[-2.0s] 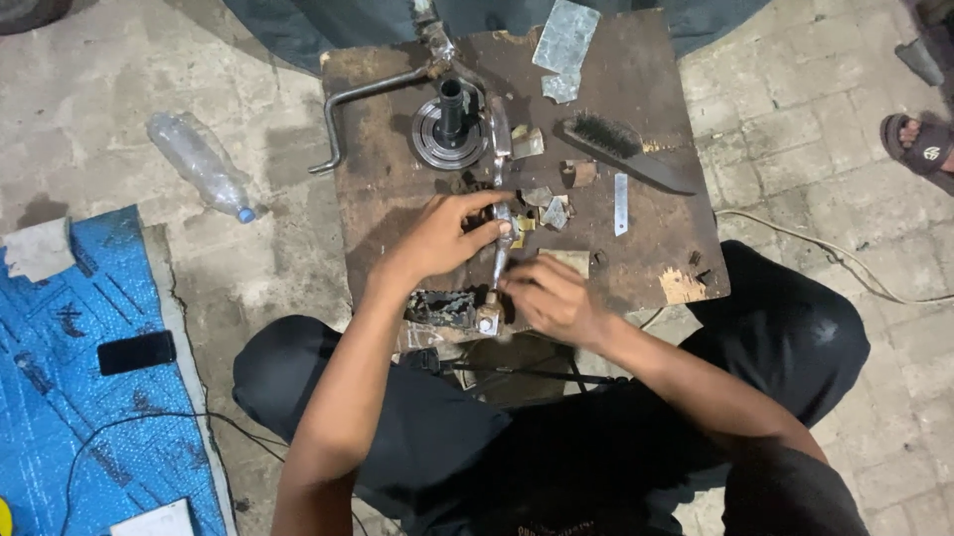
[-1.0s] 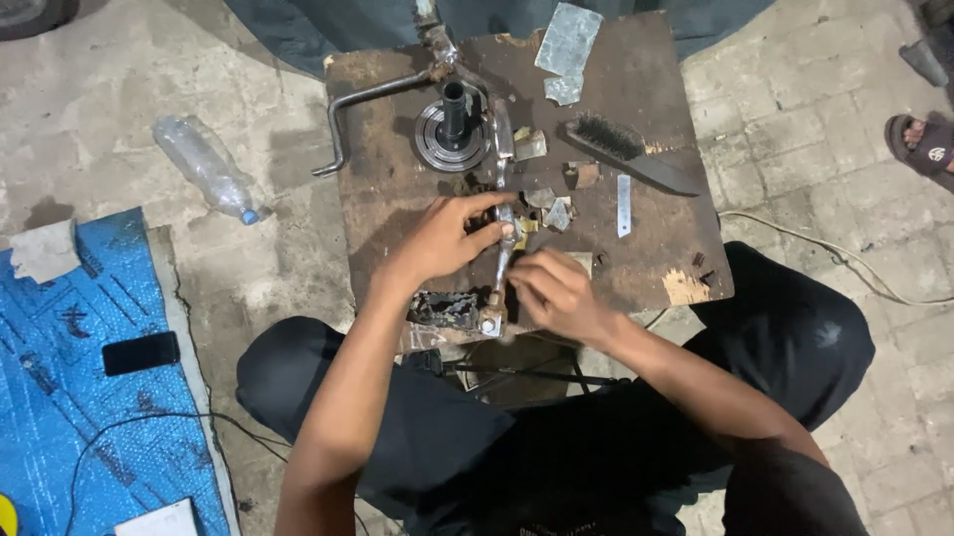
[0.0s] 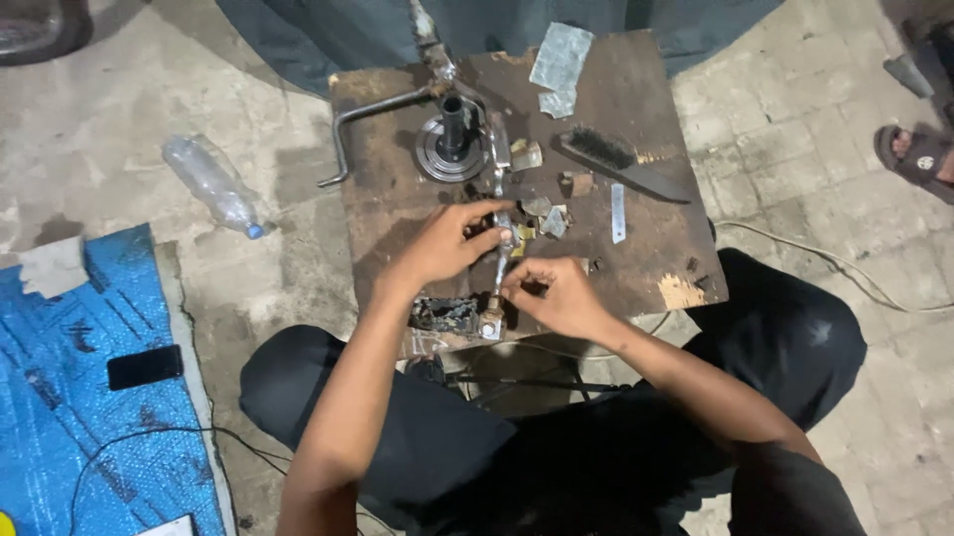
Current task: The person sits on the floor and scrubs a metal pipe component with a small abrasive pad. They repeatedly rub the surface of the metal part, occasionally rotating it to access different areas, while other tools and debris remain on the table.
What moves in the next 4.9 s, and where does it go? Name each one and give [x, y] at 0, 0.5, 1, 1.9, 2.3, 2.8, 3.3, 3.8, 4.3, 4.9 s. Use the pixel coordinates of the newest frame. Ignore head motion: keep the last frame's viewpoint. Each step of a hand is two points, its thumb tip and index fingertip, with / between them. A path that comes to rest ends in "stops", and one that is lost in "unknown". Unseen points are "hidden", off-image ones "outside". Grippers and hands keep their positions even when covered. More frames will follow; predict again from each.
small thin scrubbing swab: [502, 287] [509, 266] [514, 273] [518, 263] [514, 263] [515, 259] [514, 271] [517, 282] stops
left hand: [504, 234]/[513, 207] [504, 235]/[511, 193] [498, 250]/[505, 201] [493, 290]/[507, 250] [488, 290]/[505, 250] [489, 292]/[506, 248] [488, 288]/[501, 257] [518, 334]/[514, 248] [516, 332]/[517, 247] [521, 334]/[515, 257]
right hand: [509, 291]/[503, 286] [511, 278]/[506, 268] [521, 284]/[516, 268] [522, 270]/[520, 259] [519, 271]/[518, 262] [521, 267]/[519, 256] [520, 281]/[516, 270] [527, 291]/[521, 280] [524, 293]/[517, 286] [521, 292]/[515, 289]

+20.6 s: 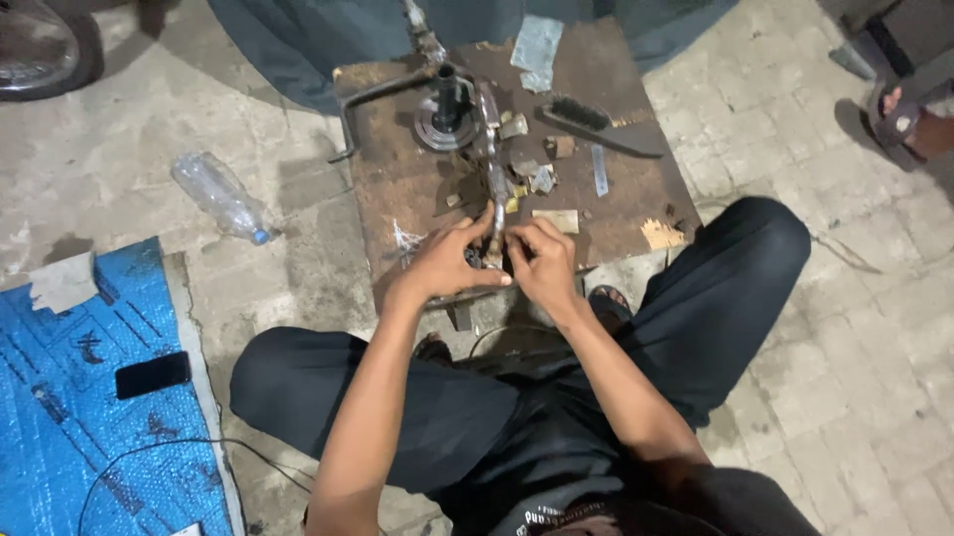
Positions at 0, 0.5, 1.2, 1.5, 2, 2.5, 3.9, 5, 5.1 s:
small thin scrubbing swab: [505, 234] [501, 239] [501, 243] [501, 242] [499, 242] [503, 238] [502, 238] [505, 257] [503, 257]
left hand: [507, 285]/[495, 208] [508, 281]/[494, 209] [503, 283]/[487, 246] [508, 287]/[487, 261] [516, 282]/[487, 244] [520, 284]/[485, 245] [515, 291]/[482, 265] [455, 207]/[442, 182] [457, 206]/[449, 189]
right hand: [514, 239]/[507, 235] [512, 241]/[503, 240] [510, 248]/[503, 242] [510, 246]/[505, 240] [509, 246]/[502, 241] [514, 239]/[507, 235] [509, 234]/[505, 241] [521, 258]/[504, 256] [518, 260]/[504, 257]

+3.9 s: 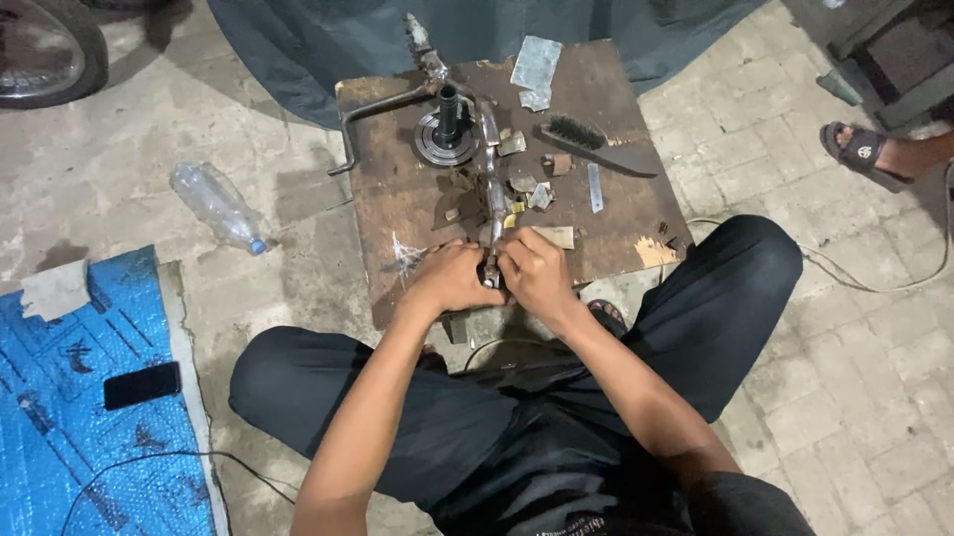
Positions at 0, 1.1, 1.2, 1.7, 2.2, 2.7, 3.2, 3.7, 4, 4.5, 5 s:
small thin scrubbing swab: [496, 249] [499, 267] [498, 267] [508, 265] [509, 255] [519, 242] [529, 248] [527, 247] [526, 248] [525, 248] [506, 262]
dirty brown rag: [464, 203] [464, 203] [464, 203] [464, 203] [464, 203] [464, 203] [464, 203] [464, 203] [464, 203] [485, 212] [432, 206]
small sandpaper scrap: [452, 214] [452, 214] [452, 214] [441, 203] [487, 232] [455, 213] hidden hidden hidden hidden hidden
left hand: [509, 300]/[477, 275] [451, 218]/[439, 194] [453, 217]/[445, 201] [435, 211]/[439, 215] [484, 237]/[488, 239] [450, 219]/[447, 217] [434, 221]/[432, 219] [494, 256]/[499, 252] [493, 253]/[495, 250] [492, 220]/[478, 214] [410, 201]/[403, 199]
right hand: [504, 244]/[499, 251] [515, 268]/[499, 266] [513, 270]/[499, 267] [520, 266]/[509, 261] [518, 259]/[513, 253] [521, 248]/[531, 237] [536, 255]/[538, 247] [537, 255]/[536, 247] [535, 255]/[534, 249] [535, 256]/[534, 248] [514, 268]/[513, 257]

